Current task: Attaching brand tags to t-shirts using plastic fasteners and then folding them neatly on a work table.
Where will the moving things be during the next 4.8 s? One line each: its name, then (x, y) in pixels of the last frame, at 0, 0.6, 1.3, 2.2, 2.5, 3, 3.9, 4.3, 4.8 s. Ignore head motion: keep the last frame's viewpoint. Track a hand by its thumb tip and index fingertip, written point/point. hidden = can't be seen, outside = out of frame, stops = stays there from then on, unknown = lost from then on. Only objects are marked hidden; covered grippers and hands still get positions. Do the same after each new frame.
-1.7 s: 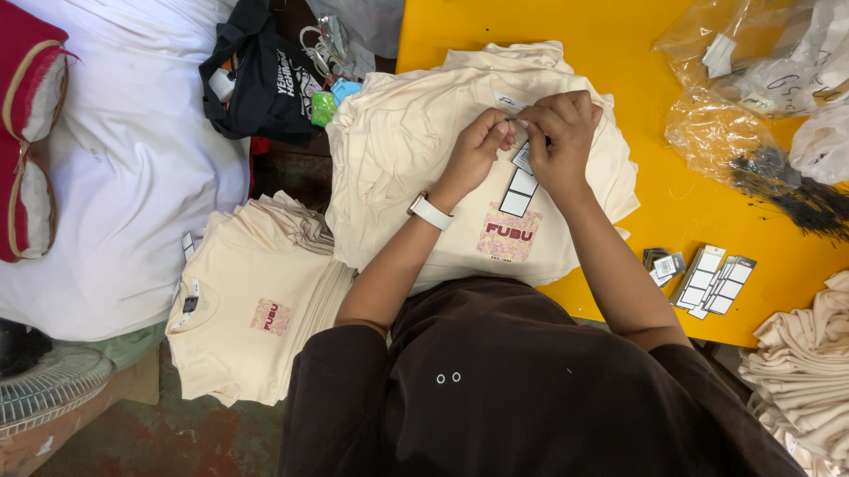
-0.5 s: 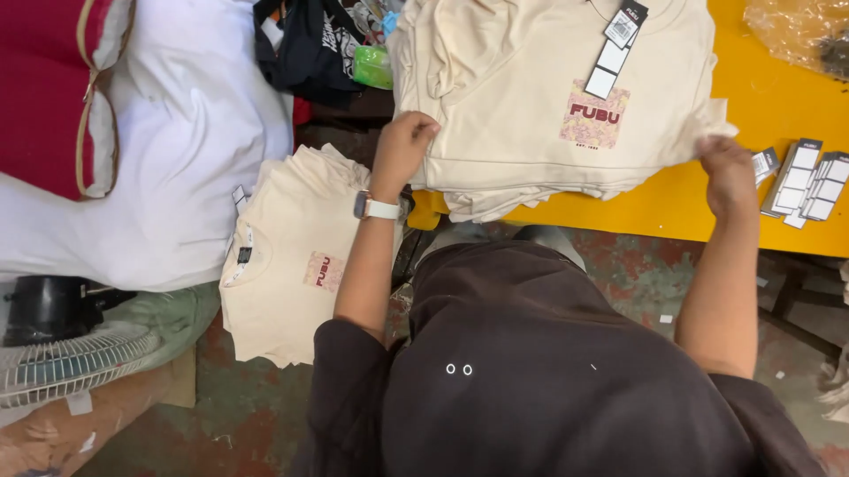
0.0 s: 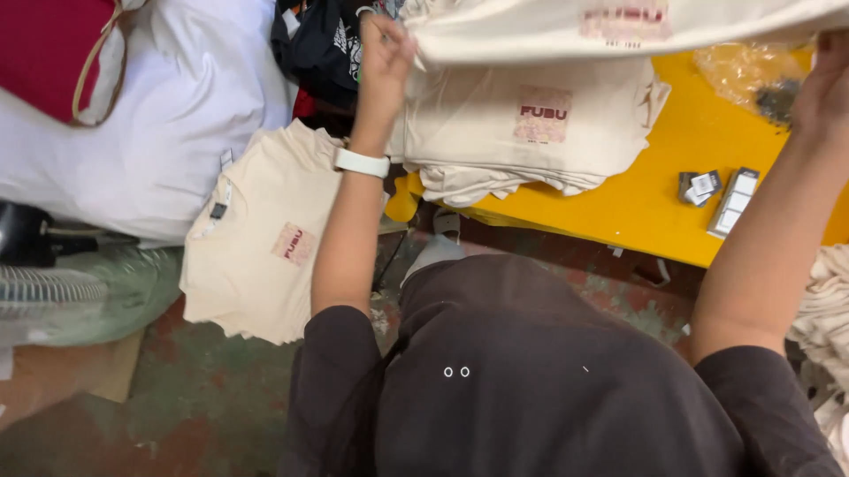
cream FUBU t-shirt: (610, 27) (472, 251) (384, 207) (370, 319) (337, 323) (178, 222) (288, 233) stops
left hand: (413, 41)/(401, 40) (245, 318)/(210, 329) (274, 359)/(286, 342) (203, 475)/(186, 468) outside (75, 424)/(69, 409) (313, 261)/(313, 262) (513, 146)/(524, 135) (682, 187)/(683, 186)
right hand: outside (664, 47)/outside (532, 100)/(532, 78) (461, 134)/(454, 118) (416, 116)/(410, 96) (272, 46)/(283, 43) (424, 248)/(415, 242) (639, 203)/(644, 203) (716, 186)/(733, 178)

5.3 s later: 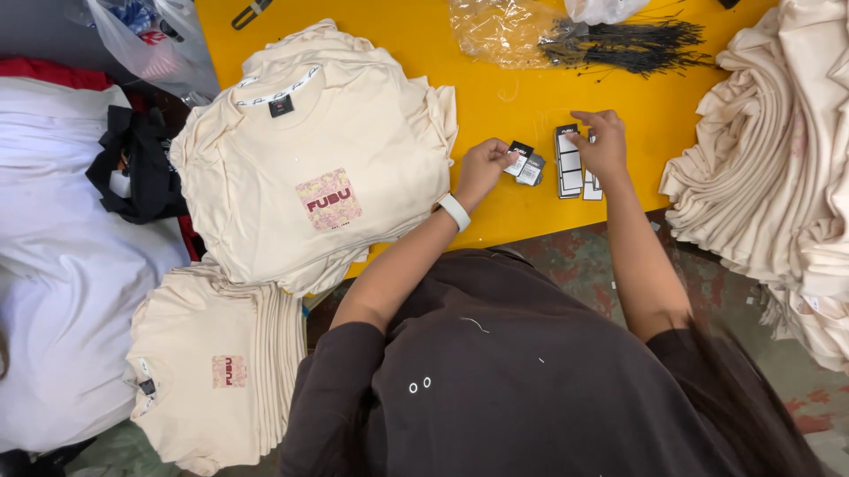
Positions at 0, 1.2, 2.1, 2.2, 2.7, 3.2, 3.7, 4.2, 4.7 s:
black and white hang tag: (569, 159) (509, 115) (449, 134) (436, 140) (367, 153) (316, 165) (302, 172) (290, 178) (290, 178)
black string fastener: hidden hidden (540, 14) (472, 86) (376, 141) (316, 156) (308, 141) (304, 100) (300, 106)
left hand: (519, 155)/(513, 156) (515, 84)/(513, 69) (443, 110)/(437, 88) (426, 118)/(420, 95) (355, 159)/(350, 140) (298, 175)/(286, 162) (297, 171)/(297, 162) (286, 122)/(282, 110) (267, 104)/(276, 113)
right hand: (569, 136)/(573, 118) (678, 7)/(682, 5) (543, 7)/(544, 12) (472, 83)/(476, 82) (373, 143)/(373, 145) (313, 157)/(307, 142) (306, 123)/(306, 121) (301, 97)/(293, 85) (297, 103)/(281, 80)

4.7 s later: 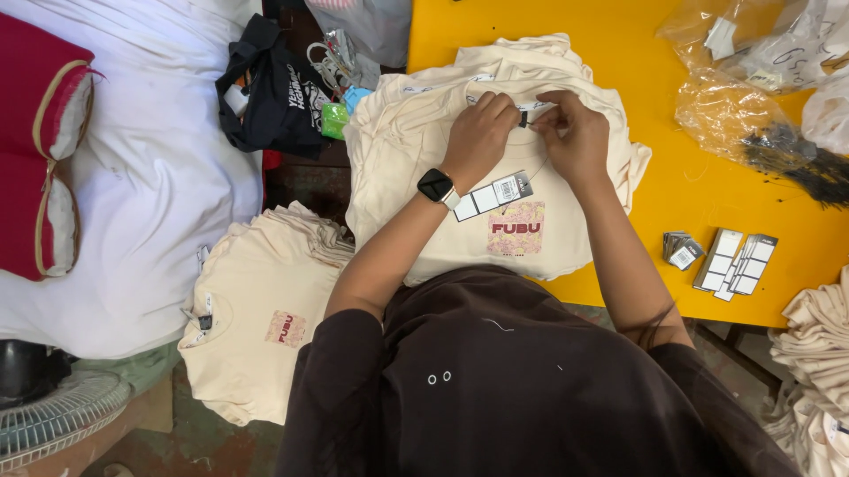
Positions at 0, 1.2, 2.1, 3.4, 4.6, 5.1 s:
cream FUBU t-shirt: (497, 192) (497, 192) (497, 192) (497, 192) (478, 362) (406, 269)
black and white hang tag: (492, 195) (526, 169) (480, 181) (158, 321) stops
black string fastener: (533, 126) (538, 131) (495, 133) (485, 124) hidden hidden
left hand: (513, 116)/(513, 127) (536, 194)/(533, 204) (486, 140)/(487, 142) (320, 117)/(318, 102) (247, 384)/(229, 403) unknown
right hand: (537, 125)/(541, 100) (549, 120)/(528, 100) (508, 124)/(493, 126) (632, 219)/(628, 228) unknown

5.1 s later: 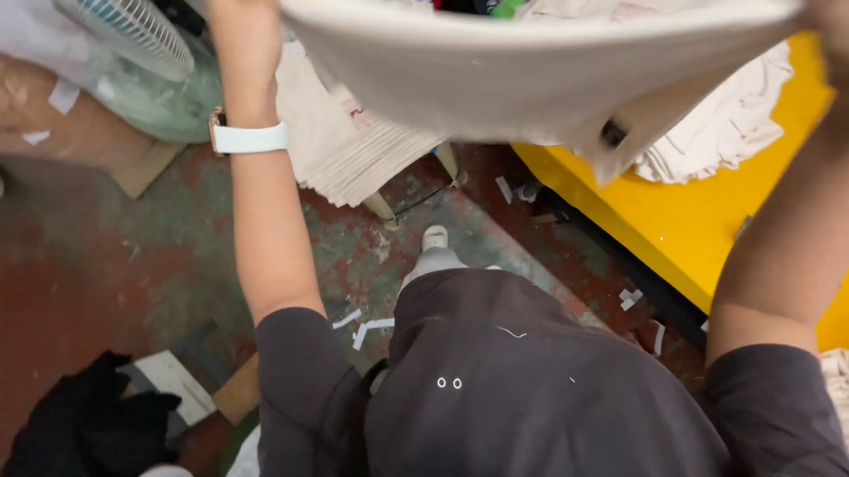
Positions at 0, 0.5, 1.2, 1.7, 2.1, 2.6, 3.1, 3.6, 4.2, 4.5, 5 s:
cream FUBU t-shirt: (544, 73) (455, 237) (350, 83) (340, 38) (364, 85) (347, 83) stops
black and white hang tag: (786, 258) (786, 258) (786, 258) (786, 258) (786, 258) (786, 258) (786, 258) (786, 258) (786, 269) (805, 269) (816, 205)
right hand: (759, 11)/(775, 6) (570, 173)/(568, 163) outside (466, 19)/(457, 11) (448, 100)/(436, 83) (538, 197)/(539, 202) (724, 245)/(771, 236) (741, 244)/(773, 226) (795, 264)/(820, 251) (830, 260)/(843, 254) outside

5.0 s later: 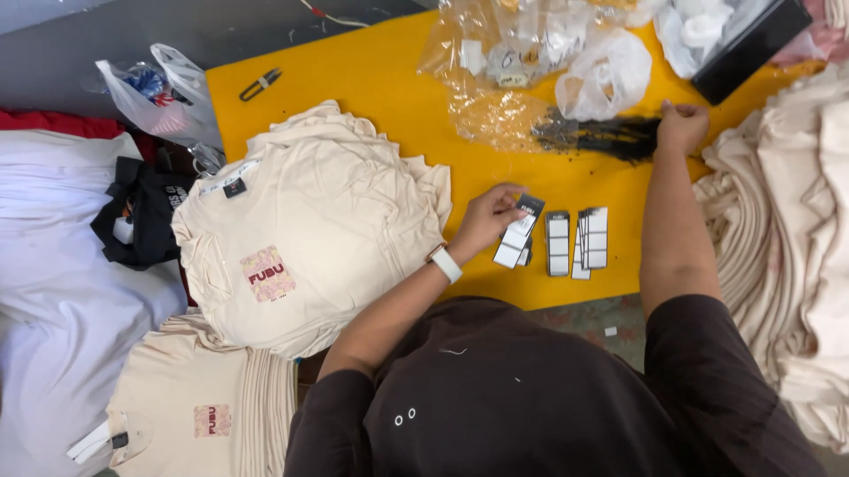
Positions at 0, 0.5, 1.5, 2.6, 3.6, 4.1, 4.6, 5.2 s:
black and white hang tag: (517, 231) (491, 216) (350, 275) (214, 268) (155, 277) (234, 266) (237, 251) (237, 251)
black string fastener: hidden (701, 83) (379, 251) (257, 247) (266, 280) (269, 193) (276, 189) (276, 212)
left hand: (527, 213)/(526, 190) (497, 197)/(492, 176) (355, 271)/(351, 259) (225, 264)/(222, 255) (207, 276)/(218, 278) (250, 235)/(235, 229) (234, 184)/(237, 186) (230, 193)/(226, 188)
right hand: (665, 101)/(676, 108) (714, 66)/(719, 67) (378, 257)/(375, 263) (247, 251)/(245, 257) (258, 253)/(249, 248) (254, 162)/(252, 161) (258, 176)/(241, 164) (250, 180)/(224, 170)

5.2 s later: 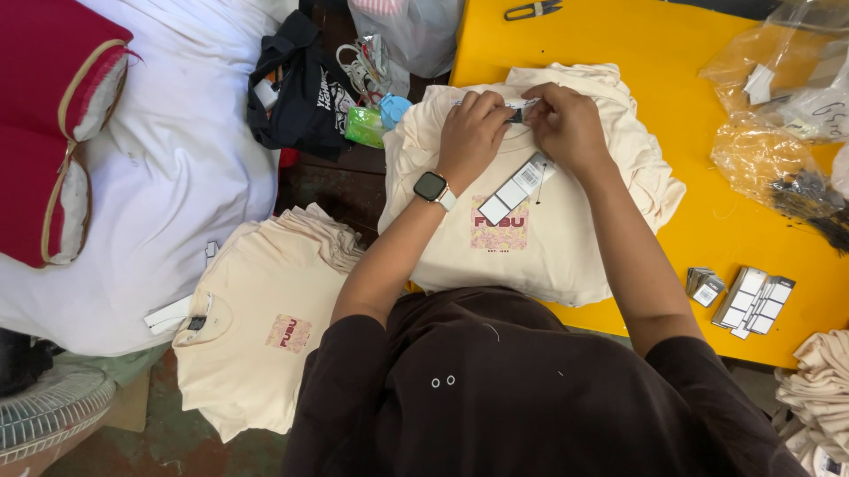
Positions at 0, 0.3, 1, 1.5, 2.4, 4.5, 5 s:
cream FUBU t-shirt: (517, 199) (517, 199) (517, 199) (517, 199) (517, 199) (433, 392) (391, 462)
black and white hang tag: (515, 188) (538, 166) (496, 182) (492, 179) (486, 185) (486, 185) hidden
black string fastener: (541, 166) (535, 148) (497, 119) (492, 124) (510, 142) hidden hidden
left hand: (507, 126)/(510, 119) (527, 201)/(568, 195) (502, 144)/(500, 146) (480, 129)/(485, 127) (460, 184)/(472, 166) (348, 454)/(349, 448) outside
right hand: (544, 122)/(526, 100) (537, 125)/(529, 107) (488, 101)/(484, 100) (506, 110)/(490, 116) (630, 136)/(649, 119) (545, 367)/(530, 352) (478, 370)/(467, 359)

